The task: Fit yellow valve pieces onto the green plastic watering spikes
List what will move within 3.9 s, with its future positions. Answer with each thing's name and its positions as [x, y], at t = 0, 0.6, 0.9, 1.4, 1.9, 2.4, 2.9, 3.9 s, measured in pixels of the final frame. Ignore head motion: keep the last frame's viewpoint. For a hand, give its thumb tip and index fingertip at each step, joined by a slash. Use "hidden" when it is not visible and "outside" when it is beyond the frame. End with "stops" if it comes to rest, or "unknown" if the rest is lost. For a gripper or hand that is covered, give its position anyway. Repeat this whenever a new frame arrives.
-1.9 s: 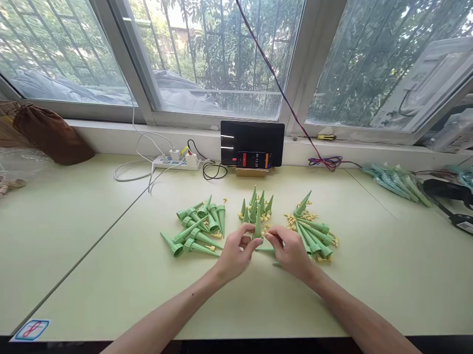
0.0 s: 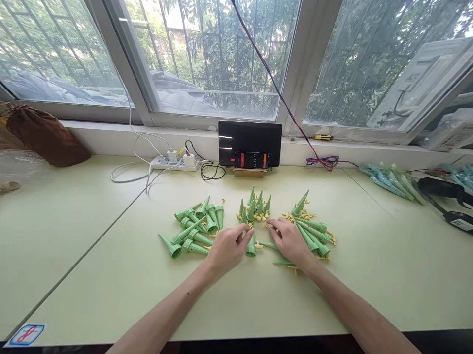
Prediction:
small yellow valve piece: [265, 225] [267, 229] [261, 227] [259, 233] [259, 233] [260, 233] [260, 234] [267, 225]
left hand: [252, 231]/[250, 240] [251, 231]/[248, 242] [251, 232]/[253, 231] [255, 236]/[258, 239] [253, 235]/[255, 243] [254, 236]/[252, 247] [252, 236]/[248, 249] [256, 244]/[255, 247]
right hand: [271, 227]/[264, 224] [271, 229]/[270, 235] [266, 231]/[262, 234] [263, 235]/[258, 236] [263, 235]/[258, 235] [264, 233]/[259, 240] [262, 237]/[258, 237] [269, 227]/[265, 228]

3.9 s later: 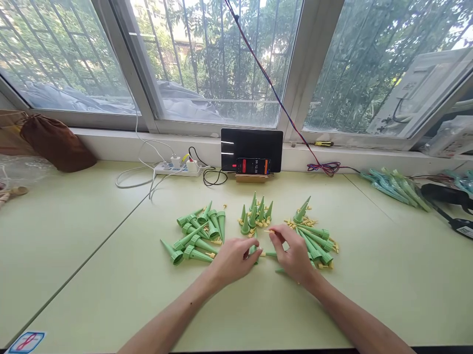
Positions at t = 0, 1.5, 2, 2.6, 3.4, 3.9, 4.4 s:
green plastic watering spike: [253, 251] [250, 236] stops
small yellow valve piece: [270, 231] [268, 234] [265, 236] [263, 239] stops
left hand: [259, 250]/[258, 254] [257, 243]/[257, 232] [257, 244]/[258, 233] [258, 245]/[261, 235] stops
right hand: [272, 233]/[268, 234] [274, 237]/[267, 239] [271, 240]/[266, 239] [266, 242]/[262, 240] [266, 241]/[262, 240] [266, 239]/[265, 247] [263, 242]/[263, 249]

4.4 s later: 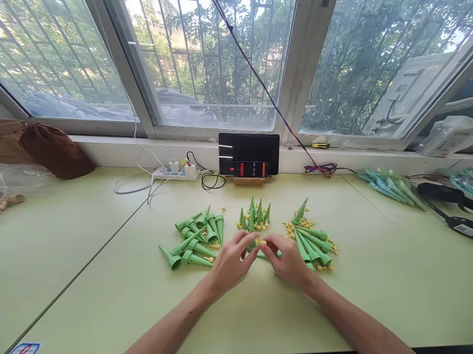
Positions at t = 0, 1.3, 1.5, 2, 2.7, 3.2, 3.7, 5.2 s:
right hand: [261, 245]/[262, 252] [262, 244]/[263, 255] [262, 243]/[269, 259] [261, 244]/[273, 260] [262, 244]/[263, 255] [262, 244]/[262, 252] stops

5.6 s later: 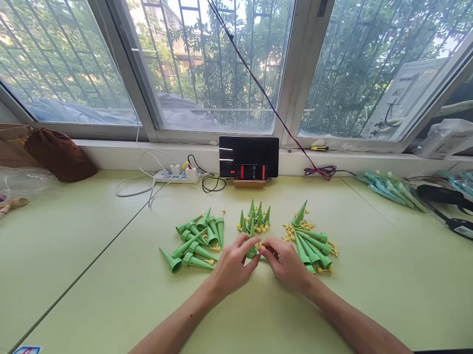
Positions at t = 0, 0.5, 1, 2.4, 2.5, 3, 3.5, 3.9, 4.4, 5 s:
left hand: [257, 253]/[263, 241] [257, 252]/[262, 240] [257, 253]/[261, 238] [259, 256]/[263, 245] [259, 256]/[262, 245] [258, 256]/[261, 247] stops
right hand: [262, 249]/[263, 257] [260, 249]/[258, 249] [262, 248]/[260, 251] [262, 247]/[267, 263] [262, 248]/[267, 263] [262, 249]/[268, 263] stops

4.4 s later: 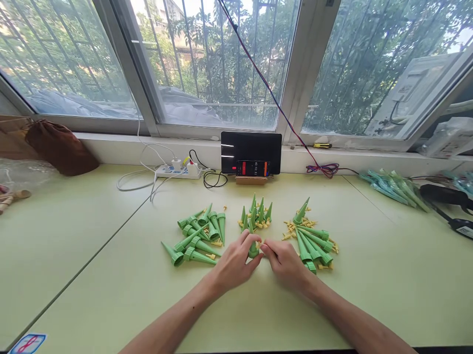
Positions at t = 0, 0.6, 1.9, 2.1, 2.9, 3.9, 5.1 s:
green plastic watering spike: [253, 242] [253, 243] [230, 228] stops
small yellow valve piece: [260, 244] [260, 245] [239, 243] [240, 243] hidden hidden hidden
green plastic watering spike: [267, 258] [267, 258] [267, 258] [267, 258] [264, 257] [267, 246] [271, 247]
left hand: [259, 253]/[261, 245] [259, 254]/[261, 246] [234, 228]/[230, 205] [236, 229]/[233, 207] [251, 243]/[257, 242] [266, 259]/[267, 247] [269, 259]/[274, 248]
right hand: [263, 245]/[272, 258] [263, 245]/[272, 261] [263, 242]/[275, 259] [263, 242]/[275, 260] [263, 253]/[266, 259] [277, 233]/[274, 227] [274, 233]/[275, 226]

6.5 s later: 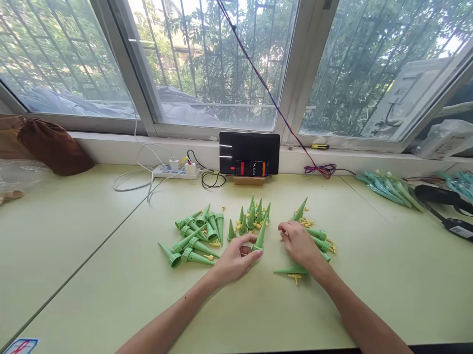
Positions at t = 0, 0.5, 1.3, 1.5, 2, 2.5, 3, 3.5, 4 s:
small yellow valve piece: [282, 239] [280, 233] [270, 233] [266, 234] [266, 237] [265, 238] stops
right hand: [285, 231]/[278, 234] [287, 236]/[277, 234] [274, 234]/[268, 237] [270, 236]/[265, 239] [268, 237]/[265, 239] [267, 240]/[263, 235] [266, 239]/[263, 234] [267, 238]/[265, 234] [266, 239]/[265, 238]

